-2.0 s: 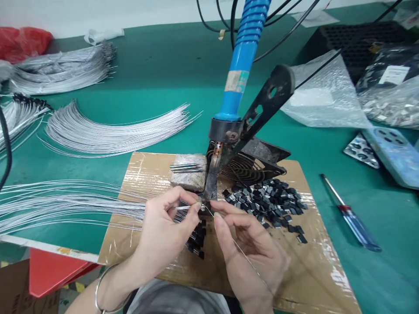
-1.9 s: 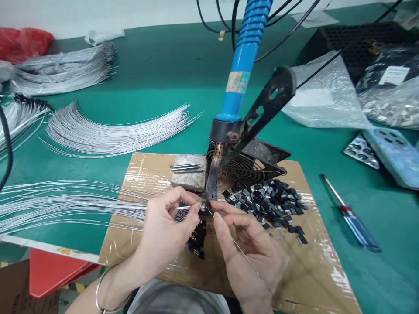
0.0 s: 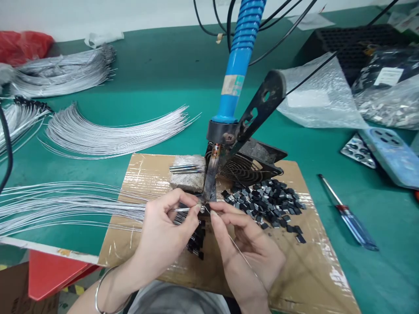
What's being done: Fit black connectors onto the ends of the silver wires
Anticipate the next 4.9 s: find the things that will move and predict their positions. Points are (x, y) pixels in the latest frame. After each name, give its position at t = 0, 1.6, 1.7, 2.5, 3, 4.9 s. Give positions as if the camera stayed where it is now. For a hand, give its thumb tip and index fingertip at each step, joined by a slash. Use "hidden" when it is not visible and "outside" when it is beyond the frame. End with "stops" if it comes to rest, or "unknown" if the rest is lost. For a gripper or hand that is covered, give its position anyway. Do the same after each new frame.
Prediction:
thin solder wire: (238, 250) hidden (265, 272) (293, 274) (307, 269) hidden
pair of silver wires: (131, 207) (129, 216) (129, 216) (128, 215) (117, 214) hidden
small black connector: (206, 209) (201, 227) (200, 228) (201, 227) hidden hidden
left hand: (198, 207)/(198, 214) (190, 224)/(190, 232) (190, 226)/(190, 234) (189, 226)/(189, 236) (179, 241)/(180, 251) (150, 157)/(150, 149)

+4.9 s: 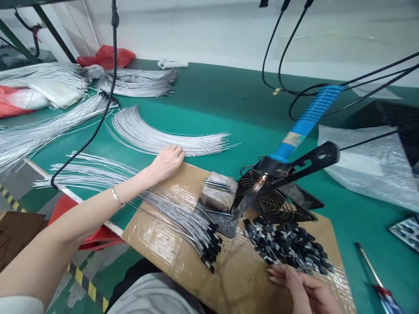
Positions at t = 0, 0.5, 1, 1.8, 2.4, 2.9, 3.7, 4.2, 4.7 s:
thin solder wire: hidden hidden (325, 303) (262, 306) (249, 300) (275, 297) (251, 284) (257, 283) (253, 282)
pair of silver wires: hidden (163, 146) (139, 167) (159, 215) (149, 202) (159, 212) (158, 210) (159, 211) (158, 214)
left hand: (186, 162)/(188, 155) (179, 147)/(177, 146) (166, 175)/(162, 178) (173, 222)/(167, 227) (187, 241)/(188, 239) (215, 244)/(208, 254) (218, 244)/(208, 254) (216, 249)/(207, 260) (218, 248)/(211, 256)

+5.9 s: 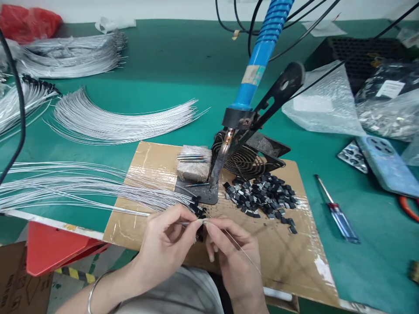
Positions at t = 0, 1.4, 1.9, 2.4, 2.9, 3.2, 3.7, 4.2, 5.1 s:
thin solder wire: (240, 247) (281, 250) (278, 246) (277, 245) (247, 252) (246, 250) (245, 254) (244, 253) (253, 244)
pair of silver wires: (131, 212) (132, 212) (132, 211) (134, 209) (134, 207) (135, 207) (137, 208) stops
small black connector: hidden (251, 212) (250, 212) (241, 213) (227, 210) (226, 208) (211, 220) (208, 219) (218, 219)
left hand: (197, 222)/(196, 232) (194, 216)/(194, 220) (194, 215)/(193, 221) (195, 214)/(194, 222) (193, 211)/(192, 218) (193, 211)/(194, 219) (197, 213)/(197, 221) stops
right hand: (208, 225)/(205, 224) (251, 216)/(254, 212) (250, 214)/(254, 214) (243, 219)/(245, 212) (228, 213)/(225, 209) (228, 211)/(226, 208) (215, 227)/(211, 217) (213, 227)/(209, 219) (221, 219)/(218, 214)

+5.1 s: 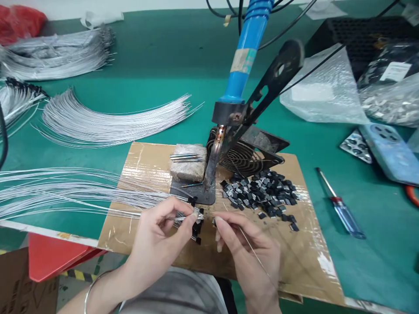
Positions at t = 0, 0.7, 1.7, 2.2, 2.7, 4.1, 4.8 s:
thin solder wire: (251, 249) (247, 249) (246, 247) (239, 234) (242, 240) (244, 231) (242, 231)
pair of silver wires: (130, 214) (131, 215) (134, 213) (132, 214) (132, 199) (133, 192) (133, 191)
small black connector: (214, 222) (205, 219) (206, 218) (206, 209) (206, 198) (206, 191) (207, 191)
left hand: (192, 215)/(193, 223) (198, 217)/(199, 225) (200, 217)/(201, 226) (197, 210)/(197, 218) (197, 198)/(198, 204) (198, 191)/(198, 196) (198, 190)/(199, 196)
right hand: (217, 221)/(214, 217) (210, 218)/(205, 213) (210, 217)/(205, 214) (239, 219)/(231, 220) (223, 213)/(224, 227) (224, 202)/(226, 219) (223, 201)/(225, 216)

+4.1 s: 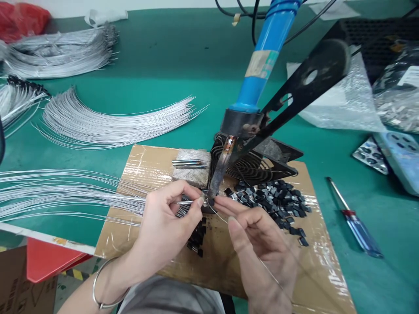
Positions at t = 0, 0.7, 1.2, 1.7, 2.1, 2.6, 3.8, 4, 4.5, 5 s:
thin solder wire: (252, 250) (250, 249) (251, 250) (251, 250) (250, 252) (249, 255) (249, 254) (249, 255) (245, 254) (244, 256)
right hand: (230, 215)/(232, 234) (228, 214)/(231, 231) (227, 215)/(229, 231) (227, 216)/(231, 233) (227, 216)/(229, 232) (225, 218)/(227, 232) (225, 218)/(228, 232) (226, 217)/(228, 231) (222, 219)/(225, 232) (220, 220)/(225, 233)

